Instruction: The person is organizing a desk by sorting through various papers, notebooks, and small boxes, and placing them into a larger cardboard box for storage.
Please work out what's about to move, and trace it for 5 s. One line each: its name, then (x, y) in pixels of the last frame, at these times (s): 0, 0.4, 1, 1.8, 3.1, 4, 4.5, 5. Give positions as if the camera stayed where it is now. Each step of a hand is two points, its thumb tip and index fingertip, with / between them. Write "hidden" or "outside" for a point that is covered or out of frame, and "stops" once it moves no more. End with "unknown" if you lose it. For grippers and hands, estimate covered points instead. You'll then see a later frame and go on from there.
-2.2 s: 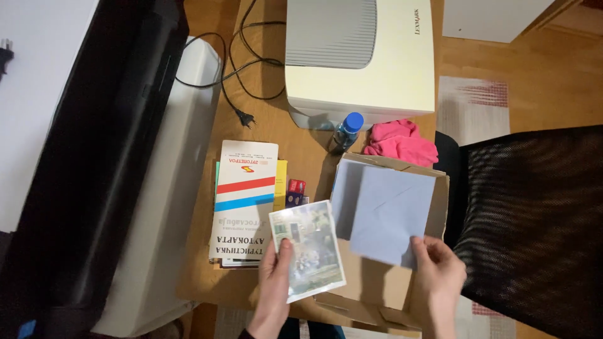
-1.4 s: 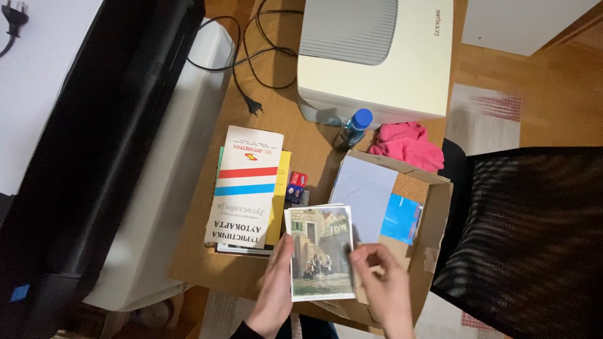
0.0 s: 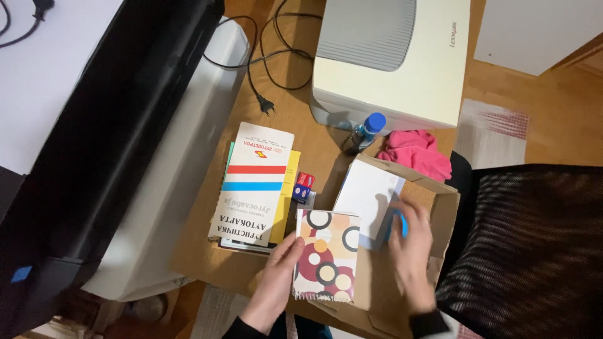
small notepad with circle pattern: (326, 256) (345, 251) (373, 207) (360, 205) stops
folded road map with red and blue stripes: (253, 185) (253, 185) (253, 185) (243, 193) (405, 249) (408, 238) (397, 239) (397, 239)
yellow booklet with printed text: (286, 195) (286, 195) (286, 195) (286, 195) (286, 195) (286, 195) (286, 195) (238, 189)
left hand: (298, 238)/(296, 234) (316, 241)/(314, 236) (271, 229)/(261, 212) (210, 204)/(215, 196) (368, 261)/(374, 264) (363, 255)/(367, 224) (230, 229)/(229, 210) (218, 204)/(215, 185)
right hand: (397, 218)/(390, 209) (362, 267)/(375, 241) (387, 224)/(397, 221) (251, 233)/(264, 216) (429, 294)/(431, 283) (378, 230)/(391, 206) (298, 253)/(291, 241) (254, 233)/(278, 220)

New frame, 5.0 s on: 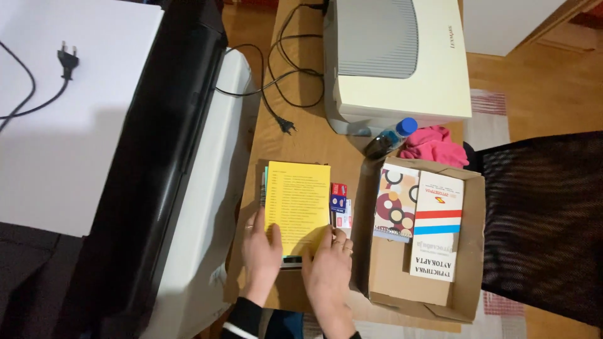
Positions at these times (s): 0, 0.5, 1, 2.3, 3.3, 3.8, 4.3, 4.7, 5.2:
yellow booklet with printed text: (298, 207) (282, 209) (456, 237) (433, 220) (433, 220) hidden hidden hidden hidden
green booklet: (266, 186) (266, 186) (266, 186) (420, 275) (428, 224) (413, 221) stops
pen set in a white tray: (292, 261) (292, 261) (292, 261) (292, 261) (292, 261) (302, 222) (291, 231) (332, 249) (412, 220)
left hand: (273, 225)/(264, 208) (256, 233)/(251, 226) (286, 246)/(277, 228) (370, 286)/(379, 281) (284, 245)/(280, 250) (280, 235)/(271, 236) (260, 244)/(257, 247) (300, 266)/(294, 261) (345, 288)/(339, 267)
right hand: (310, 246)/(329, 230) (295, 249)/(313, 229) (459, 270)/(461, 256) (453, 266)/(414, 255) (433, 222)/(434, 222) (416, 221)/(436, 231) (313, 254)/(320, 253) (361, 280)/(368, 268) (437, 246)/(440, 239)

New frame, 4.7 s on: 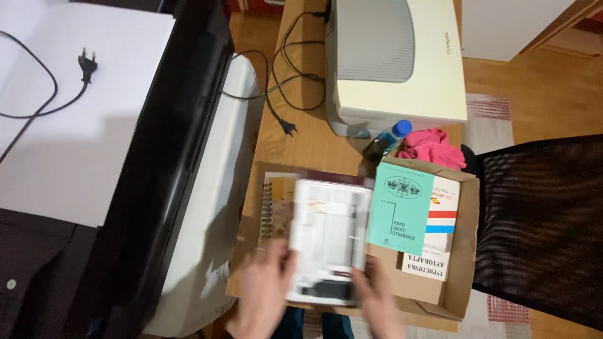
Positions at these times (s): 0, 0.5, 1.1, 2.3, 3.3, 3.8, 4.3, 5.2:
pen set in a white tray: (329, 240) (409, 215) (401, 212) stops
small red and blue boxes: (336, 196) (336, 196) (336, 196) (403, 288) (366, 265) hidden hidden hidden
small white staple box with red label: (342, 212) (342, 212) (342, 212) (342, 212) (342, 212) (337, 202) (347, 223) (366, 266)
orange floral spiral notebook: (280, 209) (280, 209) (280, 209) (280, 209) (280, 209) (280, 209) (290, 218) (299, 221)
left hand: (297, 253)/(292, 249) (340, 276)/(334, 256) (348, 216)/(331, 193) (401, 329)/(385, 290) (291, 264)/(287, 252) (277, 249)/(259, 234) (272, 245)/(262, 243) (276, 242)/(267, 231)
right hand: (355, 268)/(363, 259) (430, 239)/(434, 234) (427, 239)/(439, 227) (405, 295)/(411, 272) (382, 280)/(370, 278) (341, 208)/(347, 199) (335, 212)/(339, 193) (365, 279)/(368, 281)

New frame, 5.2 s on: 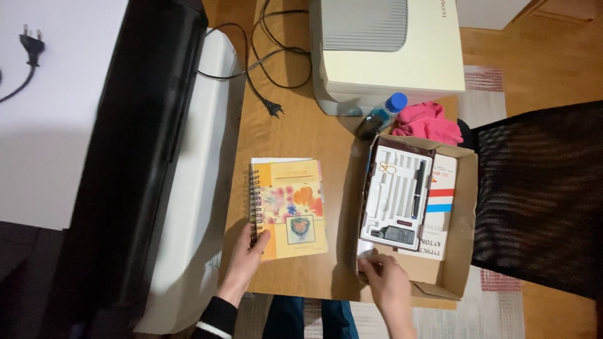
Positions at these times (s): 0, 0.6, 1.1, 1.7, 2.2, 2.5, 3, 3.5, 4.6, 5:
orange floral spiral notebook: (290, 208) (315, 233) (411, 274) (447, 222) (398, 193) (408, 189) (407, 194) stops
small white envelope: hidden hidden (287, 209) (287, 209) (287, 209) (287, 209) (287, 209) (289, 210) (489, 227) (405, 193)
left hand: (268, 231)/(258, 220) (286, 268)/(272, 235) (401, 276)/(390, 257) (424, 269)/(409, 249) (394, 261)/(396, 254) (351, 252)/(350, 238) (274, 223)/(261, 210) (272, 218)/(267, 218) (363, 258)/(369, 258) (323, 238)/(322, 226)
right hand: (365, 262)/(368, 264) (350, 256)/(347, 245) (438, 306)/(439, 286) (482, 244)/(482, 221) (435, 201)/(435, 205) (398, 209)/(425, 177) (336, 239)/(333, 222) (298, 243)/(309, 226) (500, 246)/(501, 262) (428, 201)/(431, 213)

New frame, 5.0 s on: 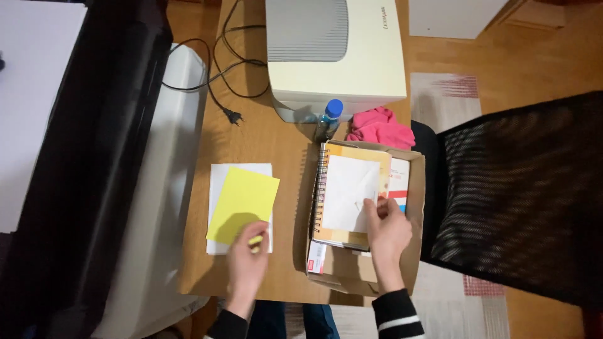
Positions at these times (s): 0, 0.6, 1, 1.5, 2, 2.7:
orange floral spiral notebook: (351, 196) (351, 196) (351, 196) (351, 196) (355, 197) (401, 239)
small white envelope: (351, 194) (349, 194) (349, 194) hidden hidden (372, 240)
plain yellow sheet: (243, 208) (246, 206) (249, 213) (360, 206) (357, 200) (411, 248)
left hand: (268, 238)/(268, 226) (251, 219)/(218, 194) (236, 216)/(229, 202) (260, 210)/(260, 203) (335, 212)/(314, 192) (333, 234)/(332, 230)
right hand: (369, 201)/(374, 213) (301, 265)/(299, 269) (276, 247)/(288, 237) (381, 219)/(383, 221) (370, 214)/(391, 207) (425, 262)/(424, 241)

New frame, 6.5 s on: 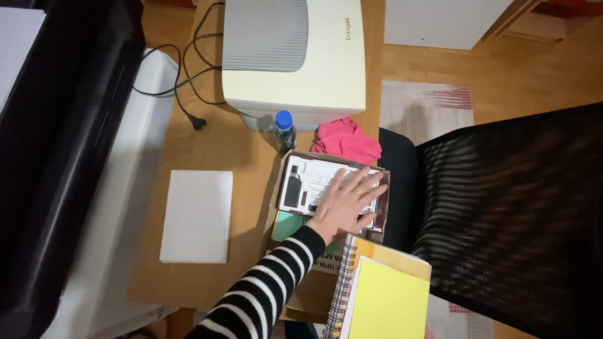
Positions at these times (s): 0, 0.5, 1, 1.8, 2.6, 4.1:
orange floral spiral notebook: hidden hidden (325, 285) (328, 262) stops
plain yellow sheet: hidden hidden (321, 295) (321, 263) stops
thin stack of white paper: (197, 217) (197, 217) (197, 217) (197, 217) (197, 217) (197, 260)
left hand: (377, 212)/(387, 184) (327, 188)/(330, 166) (285, 188)/(299, 180) (247, 296)/(259, 270) (276, 316)/(274, 291) (135, 278)/(151, 261)

